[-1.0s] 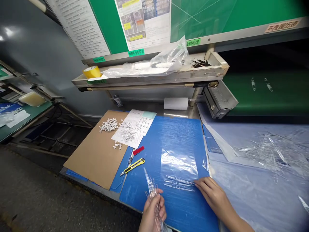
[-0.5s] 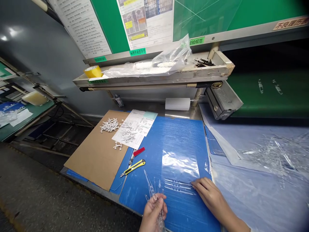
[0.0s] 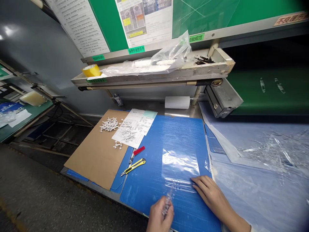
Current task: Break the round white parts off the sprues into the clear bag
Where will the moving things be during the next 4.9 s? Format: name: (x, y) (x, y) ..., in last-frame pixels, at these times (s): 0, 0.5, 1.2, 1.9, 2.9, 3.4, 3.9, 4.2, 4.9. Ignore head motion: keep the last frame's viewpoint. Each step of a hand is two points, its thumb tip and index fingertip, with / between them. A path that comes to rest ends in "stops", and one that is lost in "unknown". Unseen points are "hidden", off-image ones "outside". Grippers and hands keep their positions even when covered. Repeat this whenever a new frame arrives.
bunch of clear plastic strips: (167, 203) (185, 207) (186, 214) (180, 210) (155, 182) (162, 176) (156, 177) (161, 178) (153, 173)
clear plastic strip: hidden hidden hidden hidden (183, 185) (181, 182) stops
left hand: (174, 207)/(173, 209) (171, 219)/(180, 207) (172, 225)/(181, 215) (176, 219)/(180, 216) (164, 179)/(162, 179) (168, 173)/(168, 173) (160, 172)/(163, 171) (169, 176)/(172, 180) (159, 171)/(162, 172)
right hand: (195, 185)/(191, 182) (196, 184)/(195, 188) (196, 191)/(194, 195) (197, 198)/(189, 194) (206, 192)/(198, 194) (197, 187)/(192, 186) (193, 184)/(189, 183) (192, 184)/(187, 176) (197, 181)/(191, 179)

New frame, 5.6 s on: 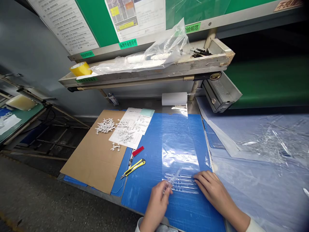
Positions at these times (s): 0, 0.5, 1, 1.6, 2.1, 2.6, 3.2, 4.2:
bunch of clear plastic strips: (168, 184) (179, 194) (190, 204) (190, 205) (188, 204) (190, 206) (189, 206) (164, 187)
right hand: (196, 180)/(193, 178) (196, 177)/(195, 181) (202, 181)/(199, 183) (196, 181)/(195, 183) (194, 183)/(195, 187) (198, 185)/(198, 191) (197, 185)/(197, 191) (202, 193)/(191, 185)

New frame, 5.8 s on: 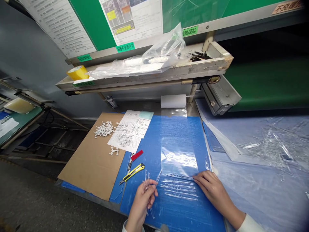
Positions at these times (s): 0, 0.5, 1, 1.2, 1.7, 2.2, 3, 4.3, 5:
bunch of clear plastic strips: (149, 187) (150, 187) (159, 189) (161, 188) (168, 206) (165, 194) (167, 183) (165, 181) (157, 171)
clear plastic strip: hidden hidden (176, 185) (178, 187) (178, 174) (177, 174) (177, 174) hidden hidden
clear plastic strip: hidden hidden hidden hidden hidden hidden (179, 190) (176, 171) (176, 171)
clear plastic strip: hidden hidden hidden hidden hidden hidden hidden (177, 182) (176, 167)
left hand: (157, 182)/(156, 183) (158, 184)/(158, 184) (169, 187)/(168, 191) (169, 186)/(169, 187) (174, 210)/(180, 211) (165, 192)/(172, 197) (167, 182)/(171, 189) (168, 180)/(171, 187) (156, 172)/(157, 178)
right hand: (196, 180)/(192, 179) (194, 180)/(190, 179) (191, 182)/(184, 176) (191, 183)/(186, 185) (194, 176)/(190, 176) (193, 176)/(188, 175) (187, 184)/(185, 188) (187, 179)/(182, 181) (191, 170)/(189, 171)

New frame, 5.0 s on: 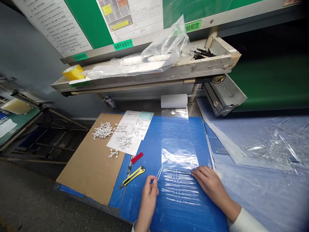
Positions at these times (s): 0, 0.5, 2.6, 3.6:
bunch of clear plastic strips: (158, 175) (169, 182) hidden hidden
left hand: (157, 177)/(158, 182) (166, 182)/(166, 190) (110, 180)/(115, 169) (124, 133)/(121, 122)
right hand: (194, 174)/(191, 175) (192, 175)/(187, 171) (152, 168)/(145, 160) (131, 139)/(125, 127)

